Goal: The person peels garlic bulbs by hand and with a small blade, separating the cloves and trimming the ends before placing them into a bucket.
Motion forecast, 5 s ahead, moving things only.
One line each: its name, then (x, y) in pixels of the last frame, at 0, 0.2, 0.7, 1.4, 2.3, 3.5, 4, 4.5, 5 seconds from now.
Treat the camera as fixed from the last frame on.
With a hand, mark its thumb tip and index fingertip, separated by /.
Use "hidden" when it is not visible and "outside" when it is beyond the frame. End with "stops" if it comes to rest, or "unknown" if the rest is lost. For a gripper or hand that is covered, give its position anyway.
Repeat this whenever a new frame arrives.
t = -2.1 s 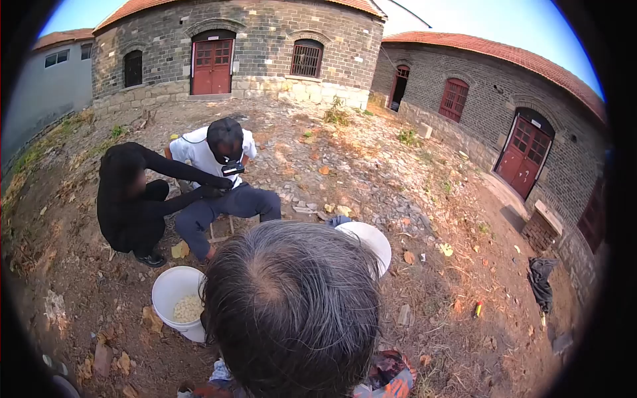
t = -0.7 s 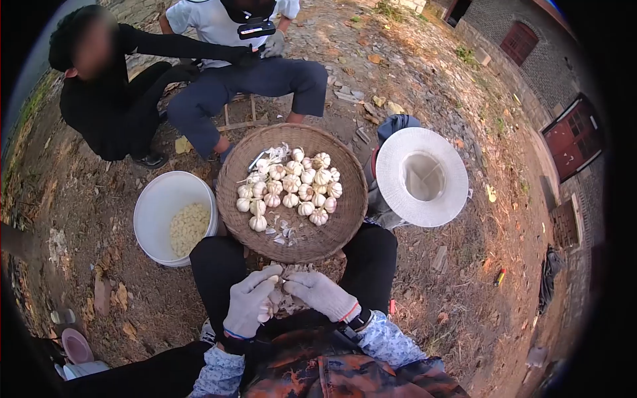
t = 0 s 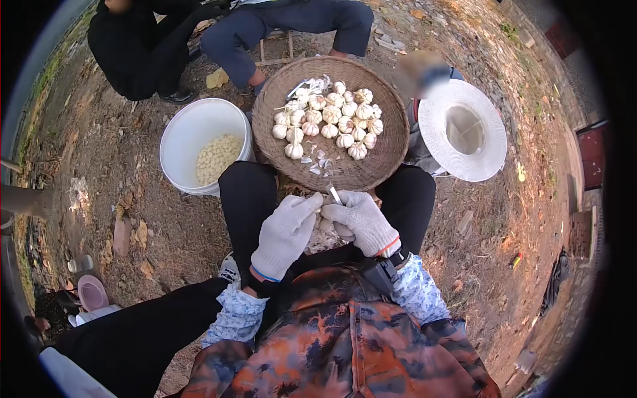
partial garlic bulb: (301, 243) (301, 243) (302, 245) (299, 240) (293, 233) (318, 223) (315, 237) (303, 232) (303, 231)
small metal blade: (335, 196) (332, 197) (345, 192) (343, 196) (345, 202) (353, 192) (358, 192) (331, 205) (326, 212)
garlic clove: (318, 210) (321, 201) (313, 208) (317, 214) (307, 207) (322, 200) (330, 216) (313, 212) (321, 201)
left hand: (313, 216)/(320, 199) (311, 220)/(319, 202) (317, 211)/(320, 202) (311, 204)/(321, 204) (299, 195)/(312, 195) (313, 185)/(326, 190) (324, 199)/(337, 205) (315, 192)/(322, 198) (319, 198)/(328, 197)
right hand: (326, 210)/(323, 213) (325, 214)/(322, 218) (336, 207)/(331, 211) (331, 214)/(330, 218) (337, 212)/(336, 199) (338, 199)/(334, 208) (341, 196)/(336, 182) (332, 217)/(331, 211) (332, 221)/(329, 218)

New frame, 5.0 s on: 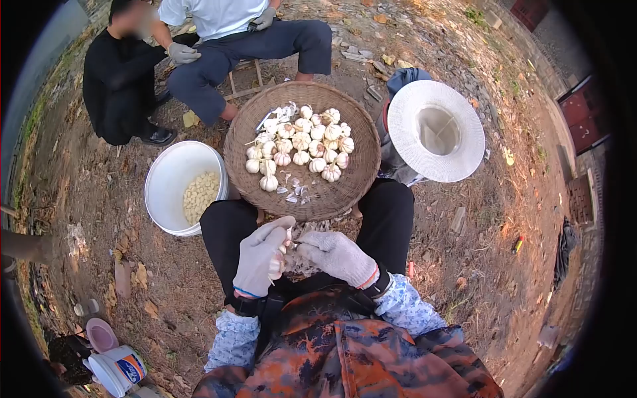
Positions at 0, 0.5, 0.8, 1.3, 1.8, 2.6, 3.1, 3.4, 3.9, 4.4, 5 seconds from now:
partial garlic bulb: (276, 266) (269, 268) (272, 269) (276, 270) (284, 268) (256, 256) (190, 237) (271, 243) (283, 253) (283, 269) (271, 268)
small metal blade: (296, 245) (300, 243) (304, 240) (298, 232) (311, 225) (322, 227) (318, 233) (271, 228) (318, 223) (311, 220) (293, 245)
garlic clove: (289, 235) (279, 233) (292, 240) (284, 238) (294, 237) (262, 223) hidden hidden hidden hidden hidden
garlic clove: hidden hidden hidden hidden hidden hidden hidden hidden hidden (298, 246) (284, 247)
left hand: (286, 233)/(296, 229) (278, 234)/(288, 229) (290, 245)/(293, 228) (289, 245)/(291, 233) (285, 231)/(299, 228) (241, 214)/(261, 214) (175, 215)/(186, 210) (259, 216)/(274, 211) (280, 224)/(292, 225) (286, 230)/(300, 234) (278, 232)/(286, 241)
right hand: (302, 253)/(300, 249) (308, 246)/(308, 254) (302, 245)/(305, 242) (307, 235)/(306, 238) (304, 234)/(306, 236) (317, 239)/(315, 229) (310, 244)/(311, 233) (274, 260)/(272, 227) (297, 235)/(293, 234) (302, 228)/(300, 208) (294, 253)/(294, 246)

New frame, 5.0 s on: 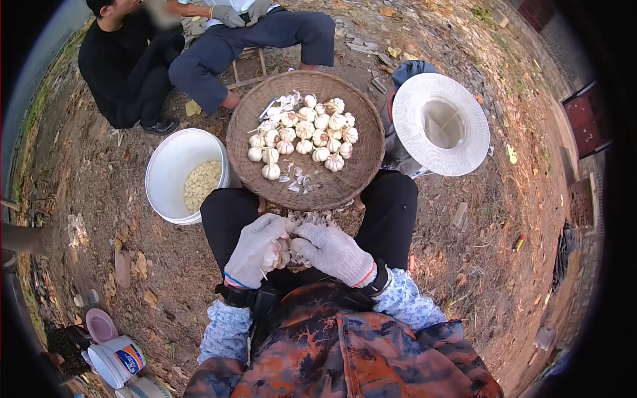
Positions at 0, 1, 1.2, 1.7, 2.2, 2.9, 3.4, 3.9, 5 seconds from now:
partial garlic bulb: (272, 258) hidden hidden hidden (278, 255) (272, 243) (279, 240) (279, 243) (283, 258)
small metal blade: (295, 235) (298, 231) (293, 233) (300, 217) (313, 214) (309, 225) (302, 227) (299, 244) (313, 206)
garlic clove: (285, 236) (284, 231) (286, 233) (285, 228) (293, 224) (267, 221) (266, 218) (268, 221) hidden
left hand: (279, 221)/(287, 230) (287, 236)/(289, 217) (279, 237)/(286, 220) (291, 231)/(292, 216) (283, 219)/(295, 215) (256, 210)/(276, 214) (253, 207)/(276, 209) (260, 210)/(275, 218) (287, 220)/(304, 221)
right hand: (295, 242)/(295, 236) (295, 237)/(297, 233) (292, 239)/(295, 232) (296, 228)/(296, 235) (301, 224)/(304, 229) (298, 237)/(296, 215) (287, 242)/(283, 231) (292, 253)/(283, 233) (301, 214)/(304, 195)

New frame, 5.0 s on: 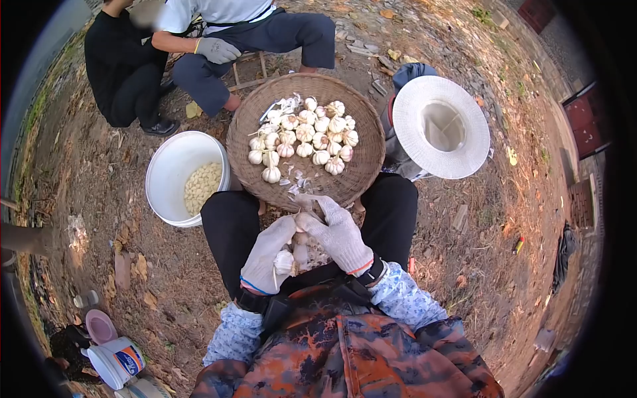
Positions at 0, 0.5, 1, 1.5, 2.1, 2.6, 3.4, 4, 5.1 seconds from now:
partial garlic bulb: (284, 262) (280, 256) (275, 255) hidden hidden (281, 262) (283, 260) (267, 252) (290, 241)
small metal blade: (314, 210) (300, 230) (297, 231) (301, 231) (302, 228) (308, 219) (316, 219) (320, 226) (299, 238)
garlic clove: (299, 225) (287, 224) (289, 225) (285, 232) (285, 239) (291, 231) (294, 229) (267, 225) hidden
left hand: (287, 224)/(304, 225) (282, 222)/(295, 224) (282, 221)/(292, 213) (288, 235)/(289, 217) (289, 249)/(294, 226) (286, 229)/(295, 219) (285, 226)/(300, 216) (255, 215)/(277, 219) (286, 229)/(284, 222)
right hand: (302, 218)/(304, 199) (299, 240)/(297, 227) (300, 242)/(294, 231) (302, 240)/(305, 239) (301, 234)/(306, 232) (302, 231)/(300, 230) (305, 233)/(304, 238) (311, 238)/(311, 234) (288, 253)/(287, 229)

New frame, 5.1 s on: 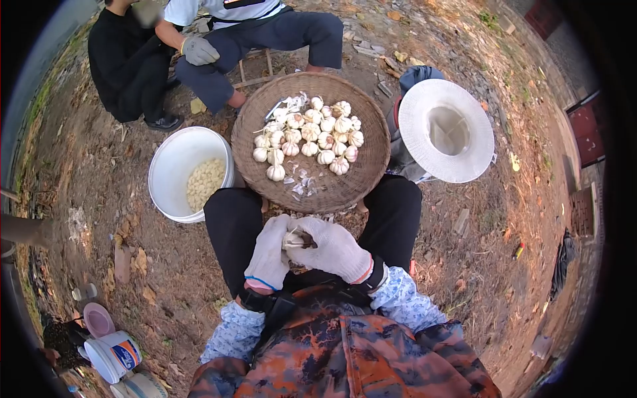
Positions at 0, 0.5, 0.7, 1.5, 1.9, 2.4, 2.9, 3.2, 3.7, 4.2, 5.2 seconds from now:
partial garlic bulb: (294, 241) (301, 229) (292, 231) (307, 233) (318, 235) (320, 233) (316, 235) (290, 255) (290, 256) (286, 258) (277, 259)
small metal blade: (304, 238) (322, 220) (313, 226) hidden hidden (328, 226) (322, 223) (318, 222) (313, 219) (312, 221) (329, 214)
garlic clove: hidden hidden hidden hidden (304, 234) (305, 230) (293, 227) (289, 218) (293, 224) (294, 225) (280, 240)
left hand: (290, 228)/(288, 221) (213, 193)/(188, 175) (269, 223)/(277, 212) (302, 239)/(300, 222) (298, 236)/(302, 226) (302, 238)/(303, 215) (293, 229)/(299, 219) (281, 219)/(294, 210) (278, 216)/(290, 210) (280, 218)/(294, 214) (279, 221)/(297, 224)
right hand: (291, 252)/(292, 229) (306, 240)/(302, 215) (299, 247)/(298, 218) (304, 247)/(304, 214) (312, 246)/(312, 221) (311, 245)/(310, 223) (312, 250)/(309, 220) (292, 265)/(287, 228) (299, 229)/(305, 232) (300, 233)/(304, 244) (313, 229)/(306, 229)

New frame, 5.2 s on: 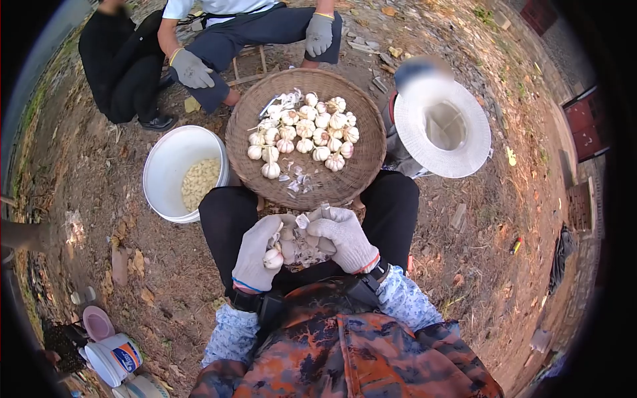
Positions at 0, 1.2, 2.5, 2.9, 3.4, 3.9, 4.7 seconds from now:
partial garlic bulb: (273, 258) (279, 256) (278, 252) (282, 261) (290, 269) (284, 268) (289, 265)
small metal blade: (324, 211) (300, 244) (327, 206) (322, 214) (317, 220) (318, 218) (311, 222)
garlic clove: hidden hidden (314, 231) (298, 225) stops
left hand: (274, 220)/(292, 222) (258, 209)/(285, 231) (278, 216)/(285, 220) (292, 224)/(301, 227) (299, 235)/(302, 225) (294, 232)/(299, 225) (293, 229)/(301, 224)
right hand: (309, 227)/(302, 227) (286, 260)/(280, 245) (310, 222)/(310, 232) (301, 222)/(299, 214) (304, 231)/(305, 234) (306, 228)/(307, 235) (301, 232)/(299, 231)

